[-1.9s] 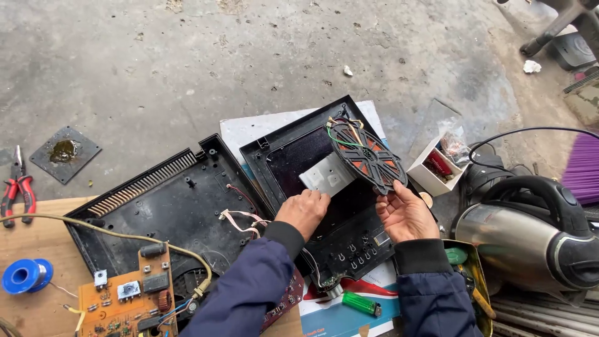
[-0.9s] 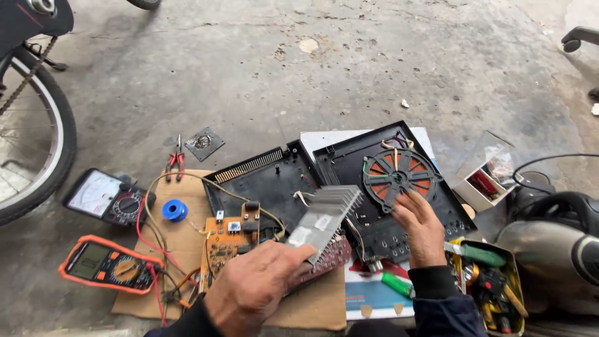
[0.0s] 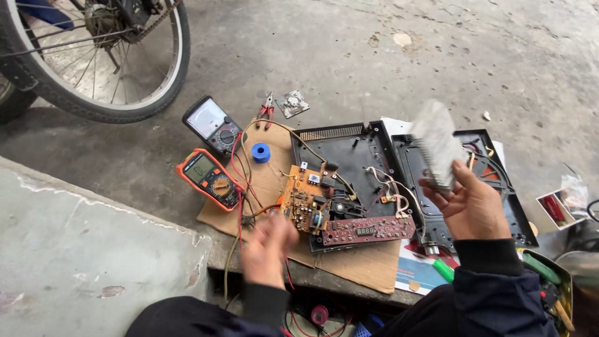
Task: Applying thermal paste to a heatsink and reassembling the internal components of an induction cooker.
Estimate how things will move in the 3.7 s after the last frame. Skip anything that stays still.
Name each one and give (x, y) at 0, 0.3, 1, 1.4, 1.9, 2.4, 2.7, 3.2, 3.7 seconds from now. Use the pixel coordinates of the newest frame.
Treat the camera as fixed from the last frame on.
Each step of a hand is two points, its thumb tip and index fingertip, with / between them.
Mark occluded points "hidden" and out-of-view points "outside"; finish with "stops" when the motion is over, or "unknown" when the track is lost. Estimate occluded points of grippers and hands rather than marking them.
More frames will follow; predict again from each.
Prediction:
finned aluminium heatsink: (436, 145) (451, 144) (463, 149) (471, 144) (468, 141) (447, 155) (373, 191) (355, 227) (415, 261)
left hand: (279, 218)/(285, 225) (338, 284)/(339, 282) (370, 265)/(370, 263) (374, 268)/(372, 253) (300, 157)/(300, 152) (290, 139)/(299, 145) (323, 192)/(342, 182) (334, 220)/(338, 219) (395, 265)/(396, 258)
right hand: (460, 167)/(441, 160) (466, 166)/(454, 160) (480, 174)/(460, 166) (486, 169)/(463, 162) (484, 166)/(462, 160) (468, 172)/(476, 157) (376, 223)/(382, 201) outside outside

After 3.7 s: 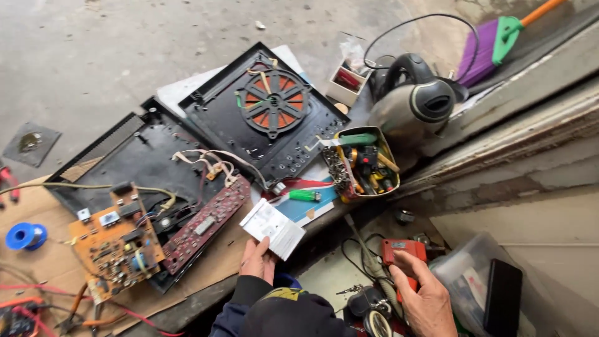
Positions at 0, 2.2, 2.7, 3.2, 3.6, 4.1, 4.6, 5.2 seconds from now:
small white thermal paste jar: (342, 110) (342, 110) (325, 115) (303, 121) outside outside outside outside
small round white jar lid: (342, 108) (342, 108) (321, 114) (293, 121) outside outside outside outside
right hand: (394, 276)/(398, 258) (358, 133)/(353, 132) (348, 109)/(364, 106) (302, 140)/(303, 107) outside outside outside outside

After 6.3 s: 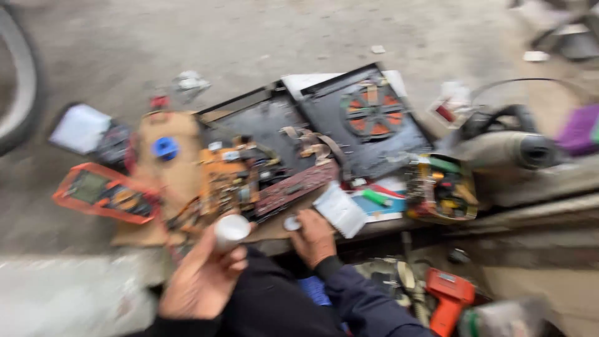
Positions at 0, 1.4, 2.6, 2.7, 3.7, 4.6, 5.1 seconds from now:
small white thermal paste jar: (231, 231) (215, 195) (219, 200) stops
green utility knife: (443, 165) (445, 144) (246, 201) (248, 201) (249, 195) (247, 188) (267, 171)
left hand: (209, 234)/(235, 216) (228, 207)/(211, 184) (239, 204)/(212, 192) (239, 204)/(211, 191) (236, 207)/(210, 191) (237, 210)/(215, 188) (237, 208)/(216, 186)
right hand: (294, 232)/(300, 216) (422, 149)/(422, 150) (227, 202)/(233, 190) (229, 203)/(234, 191) (233, 201)/(239, 182) (232, 203)/(237, 185) (259, 180)/(260, 171)

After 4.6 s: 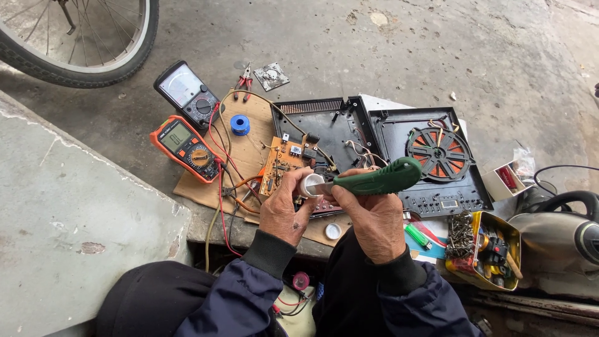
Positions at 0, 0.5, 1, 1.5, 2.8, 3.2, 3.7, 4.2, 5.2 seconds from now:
small white thermal paste jar: (312, 185) (308, 185) (305, 177) (282, 192) (265, 184) stops
green utility knife: (374, 181) (387, 172) (393, 157) (365, 140) (304, 159) (306, 157) (307, 161) (309, 160) (302, 164)
left hand: (322, 199)/(311, 173) (320, 197)/(308, 171) (317, 187)/(302, 167) (296, 194)/(279, 186) (279, 182)/(259, 183) stops
right hand: (334, 190)/(341, 176) (359, 178)/(357, 171) (366, 160)/(366, 151) (337, 150)/(342, 133) (295, 157)/(296, 141) (296, 155)/(298, 139) (296, 159)/(298, 141) stops

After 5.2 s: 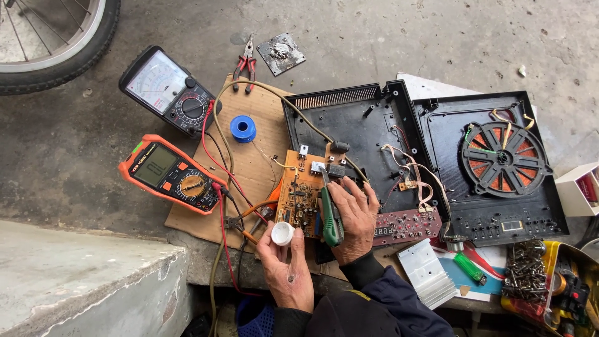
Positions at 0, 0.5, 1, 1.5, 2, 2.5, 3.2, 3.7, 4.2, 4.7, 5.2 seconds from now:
green utility knife: (330, 213) (325, 216) (320, 219) (315, 214) (311, 220) (314, 219) (312, 218) (318, 213) (318, 216) (326, 216) (327, 215)
right hand: (320, 205)/(327, 184) (319, 213)/(327, 185) (318, 216)/(326, 187) (316, 212)/(325, 182) (309, 220)/(319, 187) (311, 214)/(318, 184) (309, 211)/(317, 181) (315, 205)/(325, 177) (308, 204)/(319, 182) (314, 205)/(326, 185) (314, 204)/(325, 185)

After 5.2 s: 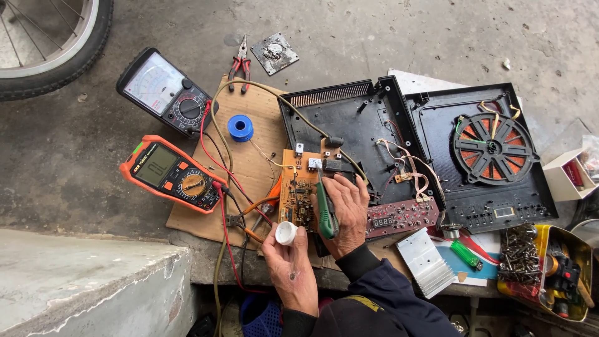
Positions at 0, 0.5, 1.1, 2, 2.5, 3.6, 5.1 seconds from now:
small white thermal paste jar: (285, 233) (285, 233) (282, 234) (278, 239) (296, 237) (314, 259) (286, 232)
green utility knife: (326, 208) (321, 203) (306, 191) (314, 199) (394, 252) (433, 284) (333, 102)
left hand: (303, 233)/(279, 227) (302, 234)/(278, 227) (298, 234)/(277, 228) (294, 238)/(275, 233) (307, 250)/(286, 229) (330, 268)/(307, 249) (305, 236)/(280, 226)
right hand: (312, 198)/(323, 179) (306, 194)/(313, 169) (307, 188)/(302, 157) (303, 197)/(309, 163) (360, 269)/(349, 242) (404, 292)/(381, 271) (336, 99)/(331, 92)

